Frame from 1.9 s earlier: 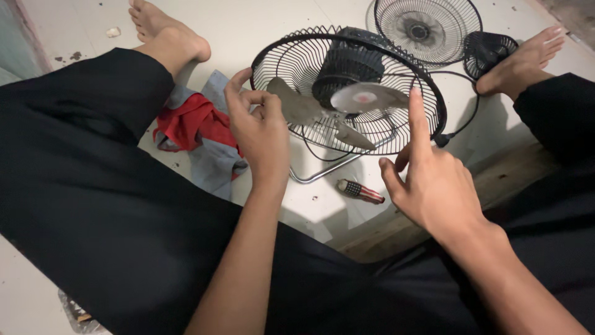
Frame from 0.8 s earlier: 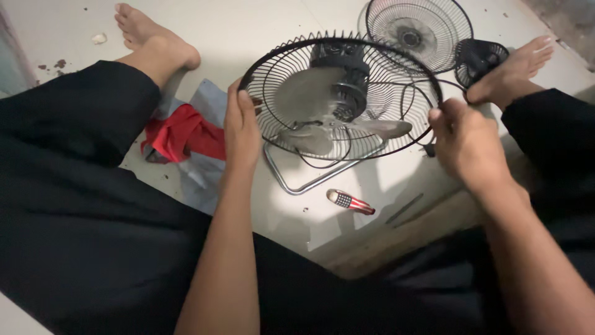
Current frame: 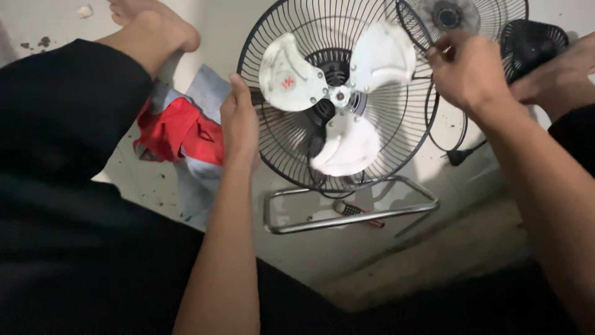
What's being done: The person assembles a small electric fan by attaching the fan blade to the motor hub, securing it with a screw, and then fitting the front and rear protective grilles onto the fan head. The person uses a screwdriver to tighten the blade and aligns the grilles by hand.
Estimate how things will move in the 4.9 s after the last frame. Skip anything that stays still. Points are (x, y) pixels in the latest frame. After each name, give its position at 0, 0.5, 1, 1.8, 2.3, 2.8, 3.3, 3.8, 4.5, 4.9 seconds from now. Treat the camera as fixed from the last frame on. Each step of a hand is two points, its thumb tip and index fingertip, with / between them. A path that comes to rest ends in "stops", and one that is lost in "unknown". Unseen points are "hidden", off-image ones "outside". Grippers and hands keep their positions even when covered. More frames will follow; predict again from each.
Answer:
round black front grille with logo cap: (456, 17) (452, 15) (459, 17) (524, 9) (517, 21) (406, 46) (391, 65) (402, 38) (437, 29) (409, 35)
right hand: (431, 47)/(438, 46) (437, 64)/(449, 53) (472, 43)/(478, 39) (519, 44)/(510, 42) (542, 37)/(530, 25) (522, 56)/(517, 29) (511, 53)/(515, 19) (562, 9)/outside (548, 55)/(569, 31) (499, 104)/(500, 88)

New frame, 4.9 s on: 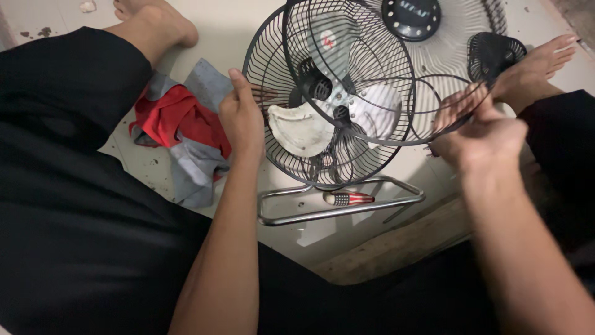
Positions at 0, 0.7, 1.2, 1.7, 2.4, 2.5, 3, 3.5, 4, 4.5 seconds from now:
black electric fan with metal blades and chrome stand: (331, 99) (334, 99) (336, 99) (335, 97) (347, 106) (348, 106) (342, 107) (346, 107) (343, 101) (352, 88)
round black front grille with logo cap: (402, 37) (368, 65) (356, 85) (350, 87) (363, 101) (362, 101) (355, 103) (358, 101) (352, 100) (357, 98)
left hand: (233, 71)/(265, 95) (234, 69)/(262, 97) (234, 72)/(267, 95) (234, 73)/(268, 94) (245, 71)/(278, 88) (243, 69)/(278, 83) (259, 63)/(269, 51) (290, 82)/(273, 42) (284, 97)/(264, 33) (269, 111)/(247, 32)
right hand: (482, 102)/(483, 86) (439, 143)/(441, 123) (422, 127)/(406, 144) (405, 139)/(403, 141) (449, 104)/(425, 110) (447, 107)/(422, 109) (427, 124)/(436, 126) (439, 116)/(417, 117) (424, 124)/(417, 124) (424, 107)/(446, 101)

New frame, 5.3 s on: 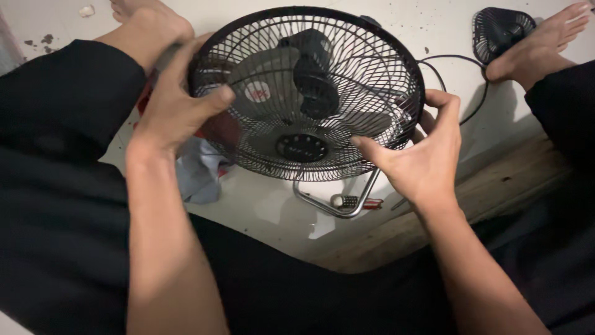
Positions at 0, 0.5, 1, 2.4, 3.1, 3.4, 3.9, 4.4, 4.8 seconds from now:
black electric fan with metal blades and chrome stand: (309, 93) (319, 92) (327, 89) (352, 109) (362, 116) (370, 119) (380, 122) stops
round black front grille with logo cap: (303, 116) (315, 115) (331, 112) (353, 138) (378, 143) (385, 147) (394, 149) stops
left hand: (234, 97)/(220, 36) (230, 72)/(222, 36) (270, 102)/(239, 45) (354, 149)/(319, 43) (358, 181)/(319, 81) (357, 183)/(327, 87) stops
right hand: (359, 138)/(424, 95) (374, 126)/(432, 94) (392, 121)/(429, 95) (359, 69)/(374, 50) (398, 67)/(389, 77) (393, 85)/(390, 82) (374, 92)/(358, 78) (388, 91)/(387, 80) (386, 107)/(388, 80)

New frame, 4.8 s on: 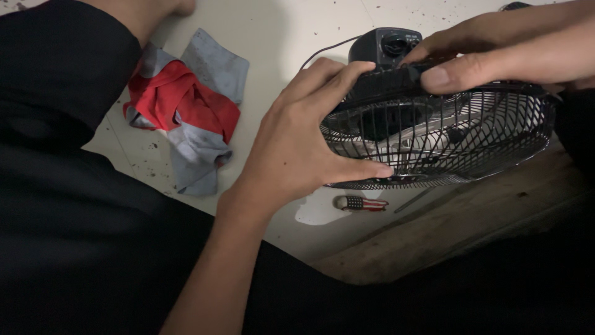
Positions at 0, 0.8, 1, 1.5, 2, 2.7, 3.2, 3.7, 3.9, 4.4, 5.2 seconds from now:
black electric fan with metal blades and chrome stand: (420, 110) (420, 111) (420, 111) (418, 102) (426, 101) (418, 112) (432, 68) (430, 89) (422, 100) (368, 108) (360, 125)
round black front grille with logo cap: (432, 141) (434, 145) (436, 144) (433, 139) (440, 135) (408, 144) (418, 95) (425, 130) (417, 140) (383, 141) (374, 158)
left hand: (389, 179)/(370, 64) (390, 180)/(372, 68) (390, 182)/(373, 69) (388, 179)/(375, 72) (389, 174)/(379, 71) (280, 60)/(252, 17) (223, 33)/(236, 21) (316, 96)/(290, 18) (339, 116)/(304, 43) (371, 161)/(345, 42) (371, 164)/(342, 66)
right hand: (422, 93)/(419, 60) (403, 105)/(425, 64) (404, 105)/(426, 67) (404, 115)/(424, 72) (439, 85)/(431, 36) (416, 139)/(416, 46) (488, 139)/(497, 65) (487, 159)/(489, 91) (485, 172)/(480, 107) (451, 184)/(448, 134) (467, 161)/(446, 95)

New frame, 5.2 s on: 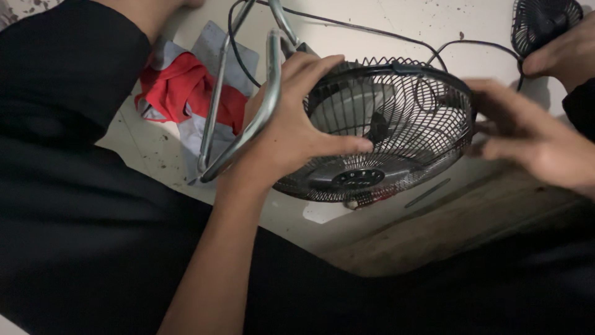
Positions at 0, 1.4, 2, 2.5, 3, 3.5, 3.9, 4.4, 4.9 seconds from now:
black electric fan with metal blades and chrome stand: (358, 116) (349, 135) (355, 126) (360, 123) (361, 122) (359, 124) (360, 128) (355, 130) (379, 116)
round black front grille with logo cap: (372, 149) (366, 172) (376, 164) (385, 167) (386, 168) (387, 169) (388, 170) (368, 164) (362, 139)
left hand: (369, 155)/(338, 58) (375, 167)/(356, 91) (357, 202)/(366, 72) (360, 197)/(363, 97) (357, 196)/(360, 95) (359, 193)/(362, 91) (360, 194)/(362, 93) (358, 185)/(364, 90) (296, 60)/(283, 9)
right hand: (470, 151)/(448, 85) (416, 176)/(388, 101) (391, 200)/(389, 110) (421, 166)/(391, 106) (420, 127)/(386, 105) (399, 129)/(377, 109) (389, 127)/(380, 117) (381, 202)/(382, 80) (425, 109)/(444, 53)

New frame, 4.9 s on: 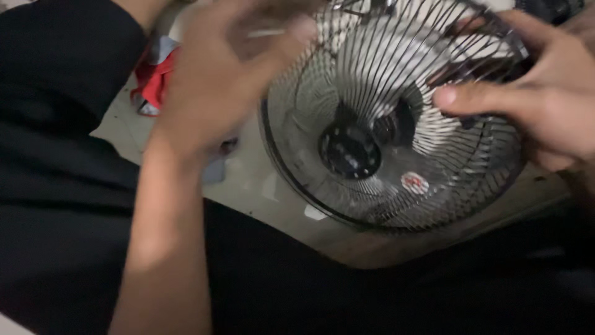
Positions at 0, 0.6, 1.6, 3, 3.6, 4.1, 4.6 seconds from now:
black electric fan with metal blades and chrome stand: (390, 112) (421, 86) (382, 89) (368, 102) (383, 121) stops
round black front grille with logo cap: (372, 135) (416, 83) (392, 119) (376, 130) (396, 152) stops
left hand: (307, 50)/outside (257, 34)/(272, 31) (362, 144)/(344, 26) (363, 149)/(343, 51) (364, 192)/(372, 89) (357, 191)/(362, 88) (361, 194)/(367, 92)
right hand: (440, 105)/(462, 47) (566, 101)/(506, 62) (492, 82)/(436, 72) (417, 59)/(406, 45) (482, 98)/(481, 97) (488, 77)/(472, 78) (447, 98)/(403, 99)

